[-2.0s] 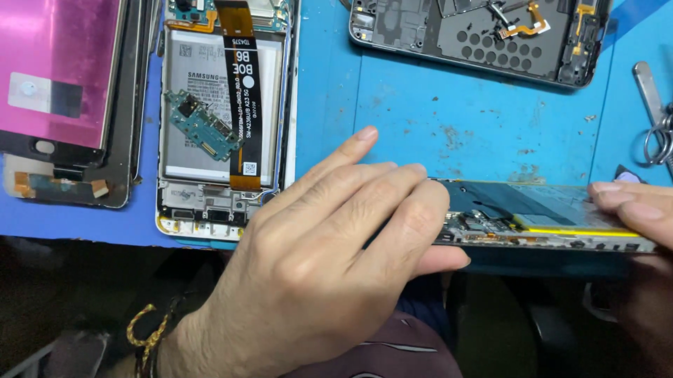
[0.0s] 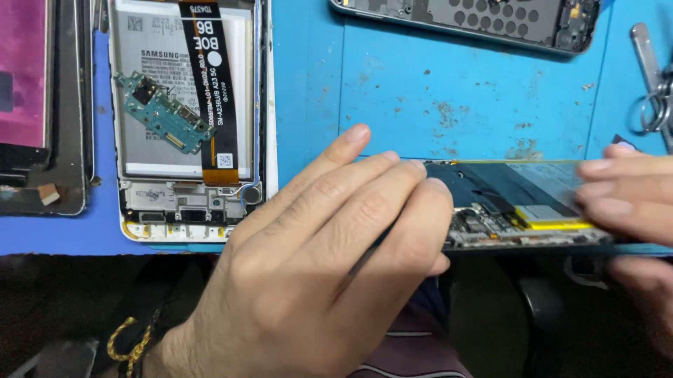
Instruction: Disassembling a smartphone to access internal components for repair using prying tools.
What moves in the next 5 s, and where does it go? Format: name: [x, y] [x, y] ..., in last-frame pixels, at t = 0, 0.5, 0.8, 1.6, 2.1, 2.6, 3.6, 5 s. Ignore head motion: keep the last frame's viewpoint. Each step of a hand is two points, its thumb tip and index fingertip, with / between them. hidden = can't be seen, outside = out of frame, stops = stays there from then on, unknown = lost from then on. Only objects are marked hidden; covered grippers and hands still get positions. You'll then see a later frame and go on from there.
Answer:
opened smartphone with yellow-edged battery: [510, 205] [523, 189] [523, 192] [523, 194] [520, 195] [520, 187] [523, 208] [520, 194]
left hand: [446, 240]/[437, 198] [441, 207]/[426, 174] [438, 209]/[422, 168] [440, 209]/[426, 174] [437, 214]/[420, 179] [438, 213]/[421, 177] [435, 211]/[424, 168] [442, 216]/[427, 174]
right hand: [611, 261]/[599, 205] [579, 178]/[547, 190] [554, 179]/[542, 187] [568, 171]/[567, 201] [564, 159]/[554, 182] [519, 97]/[510, 109] [598, 148]/[569, 152] [564, 177]/[542, 189]

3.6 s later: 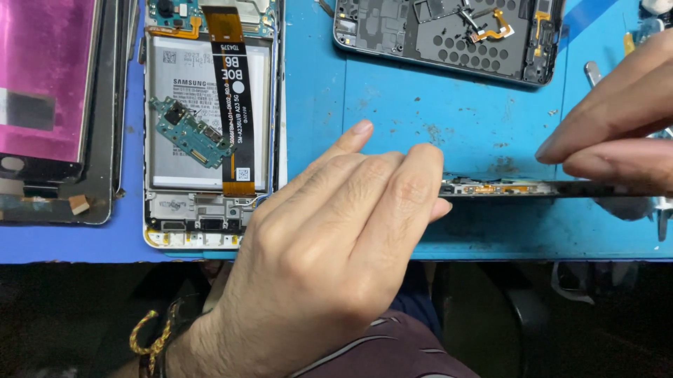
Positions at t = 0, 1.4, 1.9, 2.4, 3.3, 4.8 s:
opened smartphone with yellow-edged battery: [517, 188] [514, 191] [515, 178] [536, 157] [520, 156] [634, 73]
left hand: [444, 198]/[435, 156] [449, 202]/[439, 160] [440, 184]/[432, 143] [450, 146]/[448, 132] [423, 161]/[447, 142] [581, 140]/[603, 27]
right hand: [580, 158]/[556, 162] [552, 182]/[534, 193] unknown

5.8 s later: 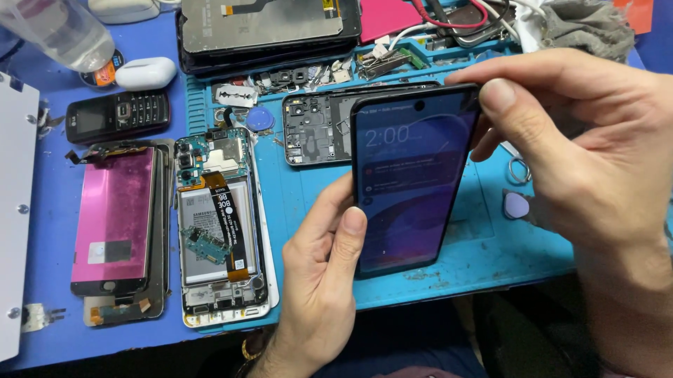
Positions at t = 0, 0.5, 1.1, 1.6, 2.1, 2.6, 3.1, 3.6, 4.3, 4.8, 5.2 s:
opened smartphone with yellow-edged battery: [410, 181] [412, 182] [349, 217] [337, 237] [343, 238] [356, 237] [357, 240] [345, 223] stops
left hand: [361, 219]/[374, 169] [357, 218]/[372, 166] [390, 280]/[358, 156] [347, 294]/[391, 176] [350, 298]/[402, 193] [348, 289]/[379, 228] [350, 289]/[373, 256] [368, 282]/[392, 178] [379, 277]/[388, 227] [382, 281]/[392, 236] [291, 300]/[366, 162]
right hand: [489, 93]/[466, 74] [492, 100]/[466, 79] [408, 253]/[384, 177] [298, 330]/[303, 189] [302, 325]/[314, 185] [300, 311]/[308, 182] [301, 311]/[311, 189] [325, 304]/[350, 188] [332, 326]/[363, 170] [336, 324]/[367, 170] [343, 317]/[386, 165]

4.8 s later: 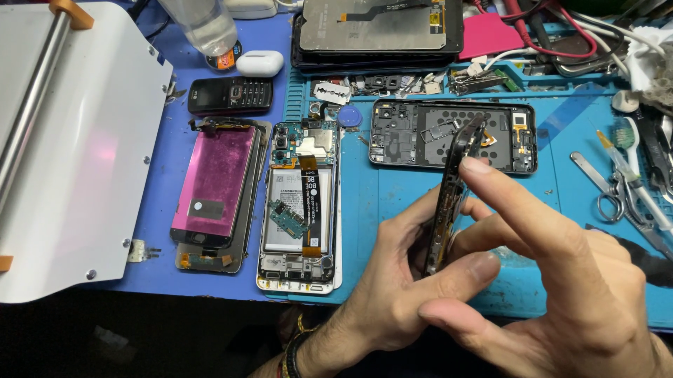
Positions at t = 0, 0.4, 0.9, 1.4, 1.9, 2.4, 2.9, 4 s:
opened smartphone with yellow-edged battery: [450, 210] [458, 209] [504, 202] [516, 200] [516, 199] [497, 192] [471, 160] [487, 270]
left hand: [484, 269]/[494, 232] [437, 254]/[475, 161] [501, 264]/[464, 162] [501, 256]/[481, 172] [467, 224]/[471, 166] [451, 211]/[447, 165] [452, 221]/[426, 163] [393, 255]/[343, 189]
right hand: [420, 303]/[488, 166] [429, 299]/[509, 164] [562, 193]/[595, 105] [600, 126]/[577, 111] [569, 139]/[563, 108] [573, 134]/[566, 86] [537, 203]/[541, 155] [524, 318]/[511, 292]

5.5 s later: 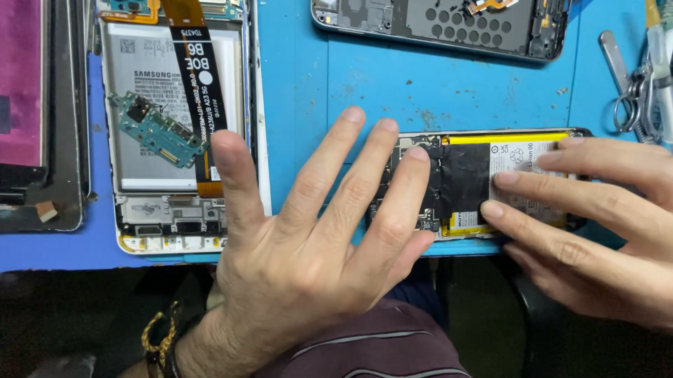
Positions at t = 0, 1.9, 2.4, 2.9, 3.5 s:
opened smartphone with yellow-edged battery: [478, 183] [463, 173] [460, 176] [464, 181] [467, 182]
left hand: [433, 209]/[418, 151] [421, 173]/[407, 147] [422, 181]/[406, 150] [423, 183]/[409, 155] [430, 203]/[410, 157]

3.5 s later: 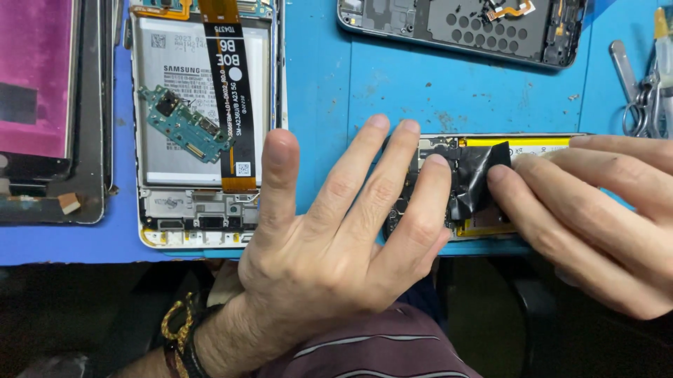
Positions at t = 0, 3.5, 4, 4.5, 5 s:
left hand: [451, 207]/[437, 160] [474, 218]/[460, 166] [466, 212]/[446, 167] [468, 220]/[444, 183] [466, 219]/[452, 193]

